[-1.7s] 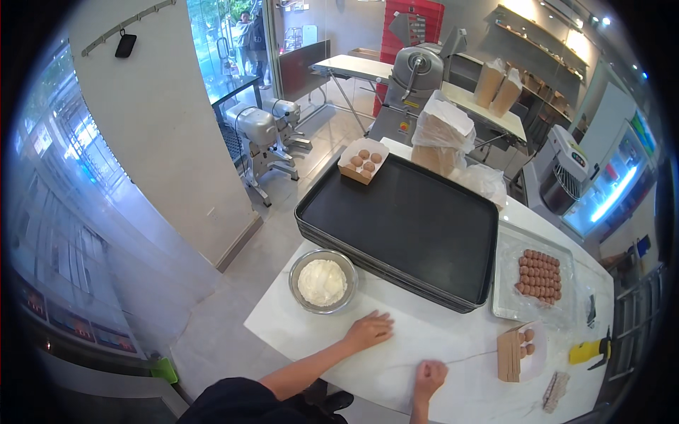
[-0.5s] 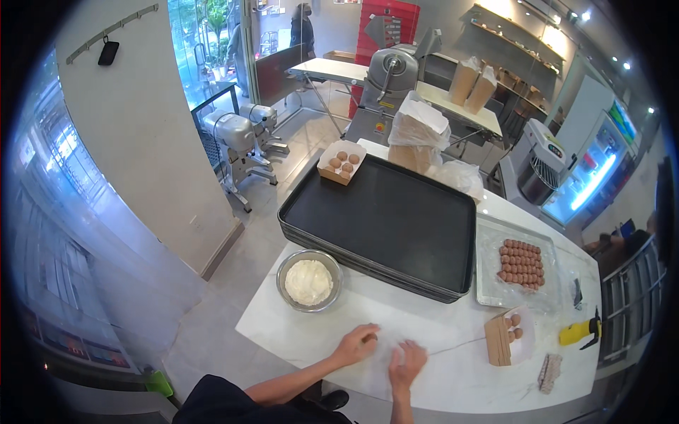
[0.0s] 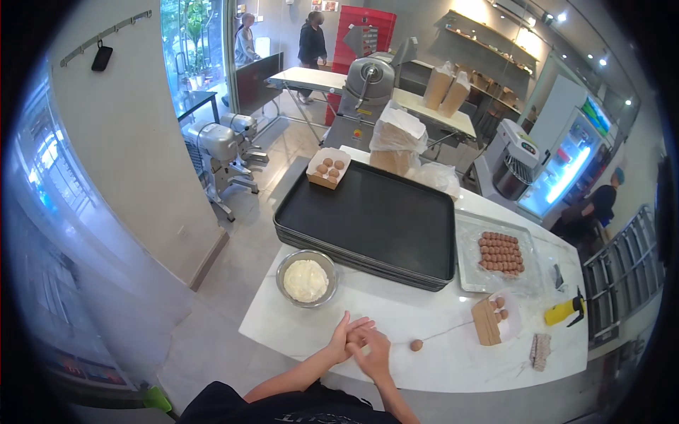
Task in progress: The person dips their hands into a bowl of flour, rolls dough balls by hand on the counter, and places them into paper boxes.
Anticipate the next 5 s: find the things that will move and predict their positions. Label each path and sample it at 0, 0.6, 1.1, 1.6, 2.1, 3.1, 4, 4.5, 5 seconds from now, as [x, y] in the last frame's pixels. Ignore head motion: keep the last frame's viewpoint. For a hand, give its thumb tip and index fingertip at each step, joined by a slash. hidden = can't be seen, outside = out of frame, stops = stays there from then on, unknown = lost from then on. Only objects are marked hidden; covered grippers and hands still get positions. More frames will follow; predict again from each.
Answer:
brown dough ball: [355, 339] hidden hidden hidden hidden hidden hidden hidden [495, 331]
left hand: [346, 312]/[367, 319] [357, 306]/[401, 316] [357, 307]/[415, 319] [336, 304]/[397, 308] [334, 299]/[394, 312] [399, 311]/[441, 316] [484, 302]/[512, 295] [493, 311]/[527, 303] [473, 307]/[504, 309]
right hand: [358, 341]/[367, 327] [366, 329]/[369, 310] [381, 331]/[384, 316] [374, 331]/[378, 319] [368, 322]/[393, 310] [404, 338]/[417, 313] [507, 327]/[510, 318] [518, 325]/[525, 317] [509, 337]/[518, 317]

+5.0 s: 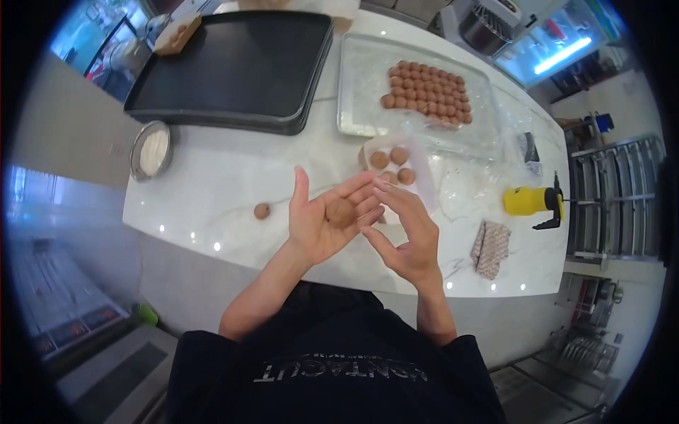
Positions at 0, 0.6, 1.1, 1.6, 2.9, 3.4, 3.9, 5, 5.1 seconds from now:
brown dough ball: [339, 212] [355, 249] [411, 201] [409, 200] [409, 200] [414, 200] [389, 196] [143, 96] [143, 96]
brown dough ball: [262, 211] [262, 211] [257, 218] [353, 213] [390, 207] [396, 206] [360, 201] [138, 98] [138, 98]
brown paper box with white lining: [399, 173] [399, 173] [399, 173] [399, 173] [391, 183] [395, 184] [370, 174] [147, 83] [147, 83]
left hand: [292, 165]/[374, 173] [293, 217]/[316, 216] [260, 228]/[260, 208] [354, 225]/[354, 200] [365, 214]/[364, 204] [298, 231]/[294, 223] [243, 230]/[242, 223] [154, 211]/[150, 220] [153, 211]/[148, 222]
right hand: [366, 229]/[377, 193] [357, 263]/[354, 236] [410, 206]/[414, 193] [417, 209]/[425, 196] [421, 193]/[427, 189] [431, 187]/[436, 187] [425, 182]/[428, 181] [159, 109]/[166, 99] [153, 141]/[158, 128]

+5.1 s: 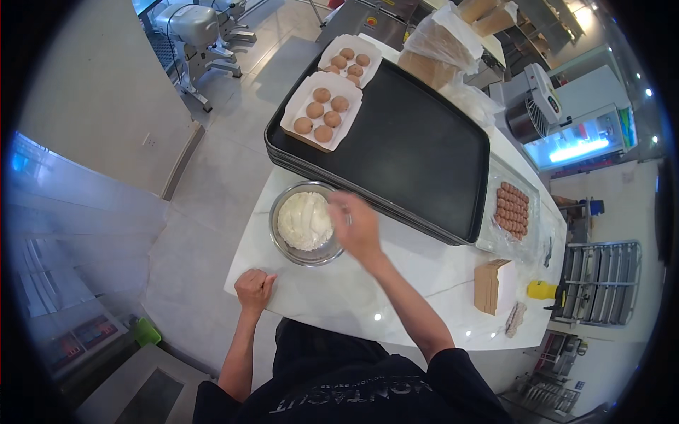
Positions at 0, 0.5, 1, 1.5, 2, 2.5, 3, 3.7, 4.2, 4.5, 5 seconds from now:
brown dough ball: hidden hidden hidden [514, 235] [514, 235] [514, 235] [525, 229] [455, 275] [426, 300] [382, 299] [323, 260]
brown dough ball: hidden hidden hidden [519, 237] [519, 237] [519, 237] hidden hidden [531, 228] [525, 249] [417, 256]
left hand: [274, 273]/[263, 283] [291, 278]/[291, 286] [387, 253]/[420, 263] [474, 285]/[470, 271] [518, 234]/[513, 234] [513, 232]/[509, 230] [521, 236]/[519, 228] [469, 268]/[461, 264] [434, 297]/[428, 290] [392, 297]/[385, 292] [340, 271]/[332, 253]
right hand: [329, 206]/[335, 189] [294, 252]/[305, 215] [371, 299]/[399, 260] [488, 265]/[497, 253] [523, 233]/[521, 232] [512, 230]/[511, 234] [525, 236]/[530, 235] [505, 222]/[507, 222] [523, 226]/[528, 223] [526, 248]/[526, 236] [413, 260]/[420, 245]

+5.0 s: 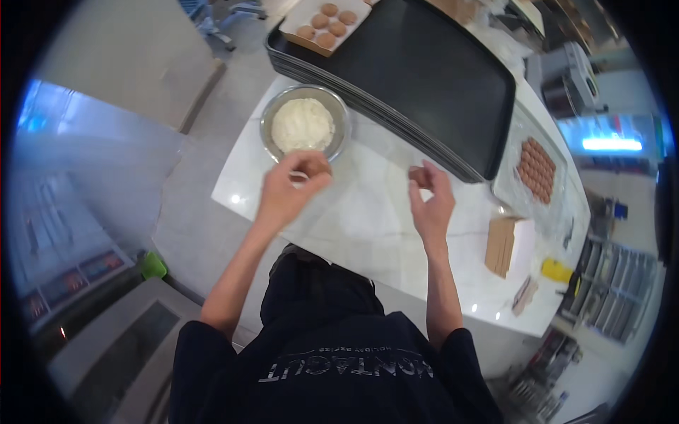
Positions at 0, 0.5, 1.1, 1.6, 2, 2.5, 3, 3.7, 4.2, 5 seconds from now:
brown dough ball: [311, 167] [371, 202] hidden hidden hidden hidden hidden hidden hidden hidden
brown dough ball: [420, 177] [421, 217] hidden hidden hidden hidden hidden hidden hidden hidden
left hand: [326, 179]/[320, 158] [373, 207]/[376, 183] [366, 219]/[376, 208] [384, 216]/[392, 194] [382, 194]/[386, 174] [377, 194]/[379, 174] [374, 200]/[375, 178] [350, 221]/[357, 203] [353, 189]/[359, 175] [361, 193]/[365, 183]
right hand: [416, 185]/[425, 167] [427, 222]/[437, 211] [407, 236]/[422, 219] [399, 229]/[412, 209] [406, 221]/[418, 204] [403, 222]/[416, 206] [399, 225]/[412, 209] [387, 239]/[392, 228] [400, 221]/[408, 211] [404, 213]/[406, 212]

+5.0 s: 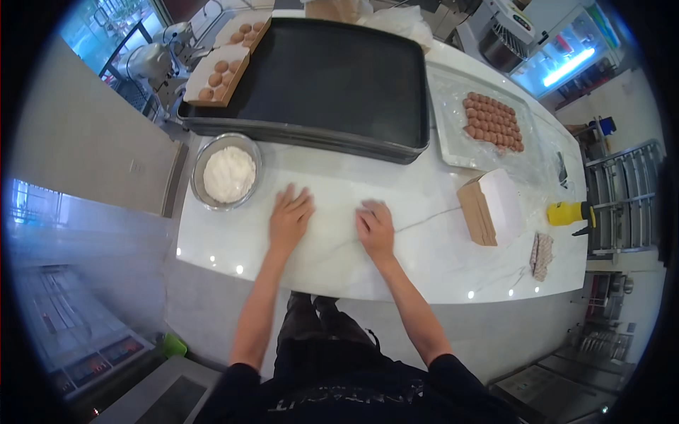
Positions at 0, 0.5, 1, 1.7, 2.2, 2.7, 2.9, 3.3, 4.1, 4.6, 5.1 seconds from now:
brown dough ball: hidden [319, 250] [313, 247] [303, 243] hidden hidden hidden hidden [292, 230] stops
brown dough ball: hidden [353, 251] [367, 250] [368, 249] hidden hidden hidden [379, 225] [371, 242] [368, 246] [396, 245]
left hand: [310, 218]/[311, 208] [326, 241]/[323, 238] [314, 257]/[313, 239] [307, 260]/[309, 235] [315, 248]/[321, 233] [317, 254]/[322, 242] [315, 226]/[319, 212] [319, 223]/[322, 216] [292, 250]/[290, 221] [302, 251]/[300, 225] [299, 241]/[302, 221]
right hand: [360, 223]/[361, 221] [349, 240]/[351, 238] [360, 259]/[372, 239] [364, 261]/[371, 239] [357, 248]/[367, 227] [360, 255]/[363, 239] [377, 231]/[380, 219] [371, 224]/[373, 223] [374, 260]/[393, 232] [363, 258]/[380, 235] [394, 252]/[400, 238]

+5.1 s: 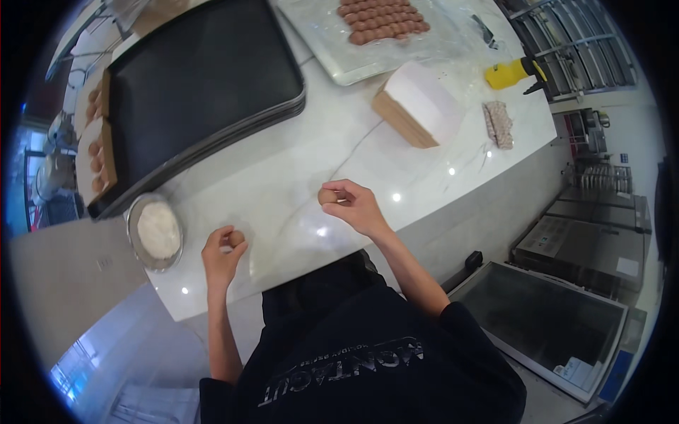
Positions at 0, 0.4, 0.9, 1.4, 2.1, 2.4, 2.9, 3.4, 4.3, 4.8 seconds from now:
brown dough ball: [234, 238] [399, 103] [393, 98] [399, 96] stops
brown dough ball: [328, 196] [425, 85] [406, 86] stops
left hand: [244, 244]/[234, 226] [398, 119]/[395, 96] [391, 101]/[387, 97] [390, 149]/[381, 134] [203, 278]/[197, 270] [179, 288]/[188, 273] [210, 200]/[254, 178] [248, 205]/[227, 175] [267, 216]/[247, 185] [357, 52]/[345, 58]
right hand: [330, 204]/[328, 188] [424, 97]/[423, 74] [403, 91]/[402, 81] [426, 108]/[421, 89] [169, 252]/[151, 223] [156, 255]/[158, 223] [233, 236]/[228, 199] [261, 198]/[270, 163] [275, 201]/[282, 163] [416, 35]/[415, 33]

